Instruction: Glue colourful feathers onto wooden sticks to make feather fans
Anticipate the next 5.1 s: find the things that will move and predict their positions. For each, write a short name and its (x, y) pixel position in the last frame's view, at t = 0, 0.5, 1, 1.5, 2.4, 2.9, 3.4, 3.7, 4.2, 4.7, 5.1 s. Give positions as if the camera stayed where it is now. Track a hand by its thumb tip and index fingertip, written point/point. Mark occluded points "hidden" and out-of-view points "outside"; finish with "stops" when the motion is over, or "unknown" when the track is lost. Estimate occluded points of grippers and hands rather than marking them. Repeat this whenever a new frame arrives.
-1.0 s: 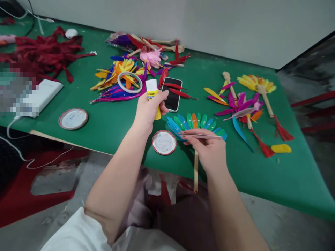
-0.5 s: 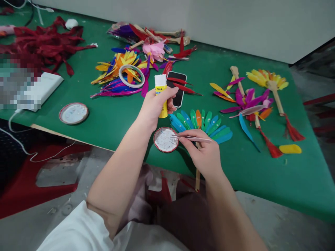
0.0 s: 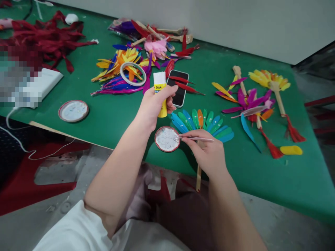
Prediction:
yellow and white glue stick: (161, 93) (165, 95) (165, 95) (165, 95) (176, 117) (175, 115) (179, 118) (179, 121) (180, 119) (180, 119) (176, 122)
pink metal tweezers: (195, 138) (197, 141) (191, 143) (197, 141) (212, 135) (223, 137) (199, 139) (199, 140) (200, 137) (199, 137) (194, 137)
left hand: (177, 87)/(171, 95) (180, 89)/(175, 96) (181, 90)/(175, 98) (182, 89)/(176, 98) (190, 133)/(188, 128) (189, 132)/(182, 129) (189, 136)/(186, 133) (187, 138)/(187, 136) (186, 135)/(182, 131) (183, 132)/(184, 130) (177, 133)/(179, 131)
right hand: (183, 136)/(181, 137) (184, 139)/(182, 142) (179, 143)/(178, 145) (184, 139)/(182, 140) (197, 132)/(196, 131) (215, 130)/(202, 133) (187, 136)/(186, 138) (188, 137)/(186, 141) (186, 134)/(184, 134) (188, 132)/(184, 133) (186, 136)/(184, 136)

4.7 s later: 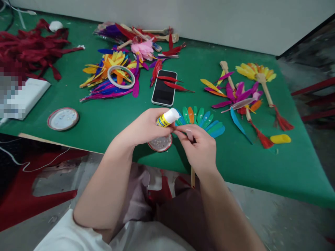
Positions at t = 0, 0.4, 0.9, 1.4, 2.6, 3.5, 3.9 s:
yellow and white glue stick: (167, 118) (164, 121) (160, 129) (158, 112) (155, 106) (155, 102) (155, 102)
pink metal tweezers: (187, 134) (183, 134) (176, 139) (173, 153) (186, 130) (185, 139) (182, 140)
left hand: (171, 131)/(172, 128) (166, 132)/(168, 130) (159, 138)/(159, 137) (165, 120)/(166, 118) (164, 114)/(164, 111) (168, 106)/(163, 108) (168, 106)/(163, 107)
right hand: (177, 130)/(174, 132) (176, 134)/(173, 134) (173, 139)/(169, 141) (170, 153)/(167, 154) (178, 132)/(174, 130) (177, 140)/(173, 139) (173, 141)/(169, 141)

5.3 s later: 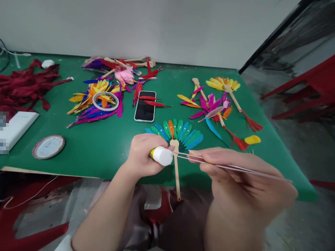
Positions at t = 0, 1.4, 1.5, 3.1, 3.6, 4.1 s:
pink metal tweezers: (230, 167) (229, 174) (229, 172) hidden hidden (229, 172)
right hand: (200, 155)/(210, 154) (197, 162)/(209, 160) (199, 162)/(211, 160) unknown

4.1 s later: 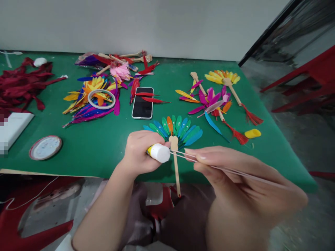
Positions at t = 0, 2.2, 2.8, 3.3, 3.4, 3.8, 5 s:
yellow and white glue stick: (158, 153) (154, 144) (154, 143) (154, 143) (154, 143) (154, 144) (156, 140)
pink metal tweezers: (229, 169) hidden hidden hidden (215, 160) (215, 159) (217, 136)
left hand: (174, 148)/(163, 150) (166, 135)/(158, 143) stops

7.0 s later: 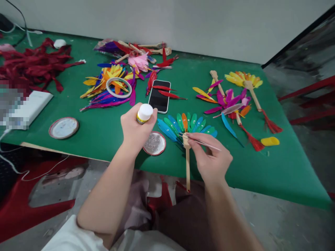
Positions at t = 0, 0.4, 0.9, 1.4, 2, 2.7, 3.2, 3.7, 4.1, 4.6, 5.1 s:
yellow and white glue stick: (144, 114) (141, 109) (144, 108) (144, 108) (144, 108) (145, 108) (166, 138) (168, 140) stops
pink metal tweezers: (201, 142) (174, 142) (175, 141) (171, 141) (171, 141) (174, 140) (230, 153) (227, 152) (227, 155) (226, 155) (225, 153)
left hand: (155, 110)/(147, 119) (148, 108)/(141, 115) (150, 108)/(143, 116) (150, 108)/(143, 115) (152, 108)/(142, 117) (152, 109)/(144, 117) (174, 133)/(167, 137) (178, 136)/(170, 140) stops
right hand: (190, 138)/(187, 137) (166, 142)/(163, 142) (166, 140)/(163, 141) (163, 140)/(160, 141) (163, 140)/(161, 141) (168, 139)/(166, 140) (206, 144)/(217, 141) (201, 146)/(209, 140) (199, 148)/(210, 142) (200, 145)/(208, 143) (201, 146)/(208, 144)

